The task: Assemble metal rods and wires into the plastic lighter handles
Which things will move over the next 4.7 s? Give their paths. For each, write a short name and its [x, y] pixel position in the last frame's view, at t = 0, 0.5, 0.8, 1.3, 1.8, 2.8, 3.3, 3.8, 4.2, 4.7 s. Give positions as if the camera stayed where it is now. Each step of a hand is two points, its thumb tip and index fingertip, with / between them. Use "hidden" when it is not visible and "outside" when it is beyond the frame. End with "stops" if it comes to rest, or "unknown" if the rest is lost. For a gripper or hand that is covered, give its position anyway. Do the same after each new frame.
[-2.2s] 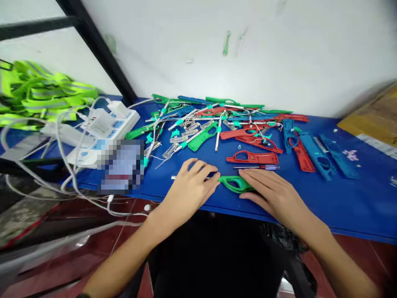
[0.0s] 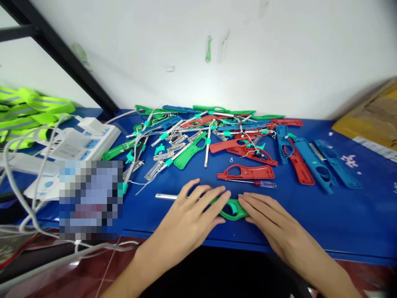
green lighter with metal rod: [230, 209] [237, 214] [234, 221] [240, 221] [225, 215] [224, 223] [236, 240] [246, 241] [246, 233] [232, 193]
left hand: [224, 216]/[230, 194] [225, 220]/[234, 211] [243, 234]/[238, 200] [228, 218]/[239, 207] [143, 185]/[175, 155] [203, 214]/[219, 204] [251, 277]/[264, 257] [234, 240]/[253, 229] [259, 248]/[267, 233] [234, 223]/[245, 197]
right hand: [256, 219]/[235, 201] [251, 221]/[238, 201] [255, 226]/[229, 209] [245, 231]/[245, 244] [248, 241]/[254, 252] [249, 247]/[245, 248] [247, 259]/[257, 260] [253, 256]/[249, 239] [254, 252]/[254, 245] [267, 227]/[251, 225]

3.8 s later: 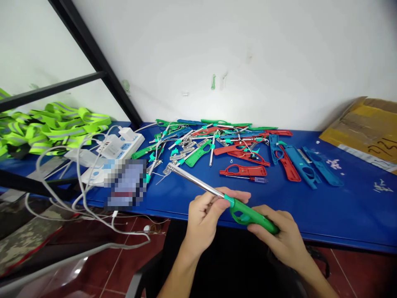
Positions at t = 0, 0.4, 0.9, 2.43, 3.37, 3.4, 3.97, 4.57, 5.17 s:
green lighter with metal rod: [238, 209] [238, 205] [228, 178] [219, 176] [220, 177] [219, 177] [212, 174] [215, 176] [216, 177]
left hand: [226, 193]/[240, 195] [244, 205]/[253, 203] [228, 193]/[239, 182] [232, 189]/[233, 190] [234, 189]/[237, 190] [234, 189]/[236, 189] [228, 183]/[229, 182] [230, 189]/[232, 184] [231, 189]/[234, 183]
right hand: [244, 223]/[244, 218] [244, 218]/[246, 222] [255, 205]/[241, 197] [371, 197]/[379, 194] [384, 183]/[382, 188] [387, 184]/[384, 188] [246, 199]/[243, 201] [242, 203]/[239, 204] [242, 203]/[239, 205]

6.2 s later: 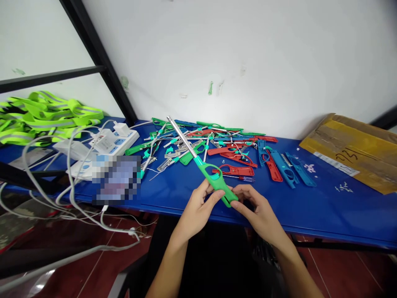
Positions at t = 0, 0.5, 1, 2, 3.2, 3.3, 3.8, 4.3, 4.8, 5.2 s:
green lighter with metal rod: [213, 176] [210, 173] [206, 172] [214, 175] stops
small purple-handled screwdriver: [240, 178] [240, 178] [258, 182] [247, 188] [245, 193] [245, 193] [246, 195] [245, 189] [245, 194] [241, 190]
left hand: [225, 188]/[228, 184] [222, 181]/[219, 174] [219, 180]/[203, 165] [224, 190]/[222, 177] [224, 187]/[222, 177] [224, 187]/[222, 177] stops
right hand: [230, 201]/[231, 195] [248, 185]/[247, 179] [264, 182]/[262, 180] [250, 184]/[251, 172] [243, 194]/[242, 183] [244, 195]/[244, 182] [241, 197]/[244, 182] [243, 192]/[243, 179] [240, 197]/[241, 187] [238, 194]/[236, 180]

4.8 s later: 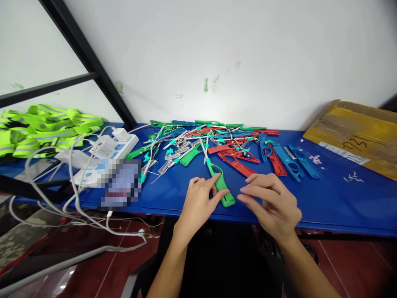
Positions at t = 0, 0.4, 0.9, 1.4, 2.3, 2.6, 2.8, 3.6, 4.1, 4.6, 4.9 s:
green lighter with metal rod: [215, 173] [215, 173] [216, 174] [215, 172] [215, 174] [215, 174] [215, 174] [216, 174] [219, 174] [218, 175] [222, 178]
small purple-handled screwdriver: [246, 193] [242, 190] [239, 191] [242, 190] [239, 183] [240, 188] [240, 186] [244, 186] [254, 194] [262, 200] hidden
left hand: [225, 188]/[224, 176] [224, 188]/[224, 176] [225, 187]/[224, 176] [225, 187]/[224, 175] [226, 187]/[225, 176] [225, 187]/[224, 175] [226, 188]/[225, 176] [228, 188]/[224, 176] [215, 183]/[224, 175] [202, 177]/[210, 175] [204, 177]/[212, 177]
right hand: [242, 195]/[241, 186] [240, 192]/[236, 179] [238, 195]/[227, 177] [236, 194]/[234, 182] [237, 187]/[229, 172] [236, 192]/[233, 179] [237, 190]/[228, 170] [241, 187]/[245, 175] [232, 178]/[230, 171] [225, 188]/[220, 174] [225, 189]/[222, 177]

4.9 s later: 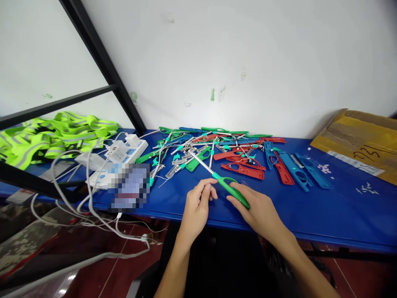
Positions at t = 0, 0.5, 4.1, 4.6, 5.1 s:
left hand: [210, 183]/[218, 183] [212, 183]/[219, 185] [217, 187]/[213, 172] stops
right hand: [230, 195]/[227, 184] [232, 196]/[229, 186] [236, 232]/[229, 217] [266, 183]/[265, 176] [286, 182]/[287, 184]

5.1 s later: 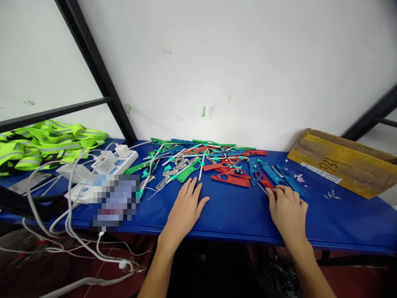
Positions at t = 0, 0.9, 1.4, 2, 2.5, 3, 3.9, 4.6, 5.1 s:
red plastic handle half: [266, 181] [229, 202] [230, 203] [229, 202] stops
metal rod with teal collar and wires: [202, 166] [202, 166] [202, 166] [191, 172] [186, 146] [171, 126] [127, 143] [197, 179] [206, 192]
metal rod with teal collar and wires: hidden hidden hidden hidden hidden [195, 172] [228, 156] [230, 162] [230, 162]
left hand: [207, 197]/[202, 184] [207, 197]/[204, 182] [208, 194]/[205, 179] [181, 183]/[187, 181] [171, 156]/[178, 151] [147, 135]/[149, 133] [107, 154]/[100, 153] [179, 184]/[179, 182] [194, 196]/[200, 188]
right hand: [268, 190]/[269, 192] [238, 202]/[234, 195] [235, 209]/[230, 200] [235, 210]/[230, 201] [234, 211]/[229, 200] [236, 206]/[235, 188] [242, 160]/[238, 158] [224, 198]/[220, 179] [232, 207]/[228, 195]

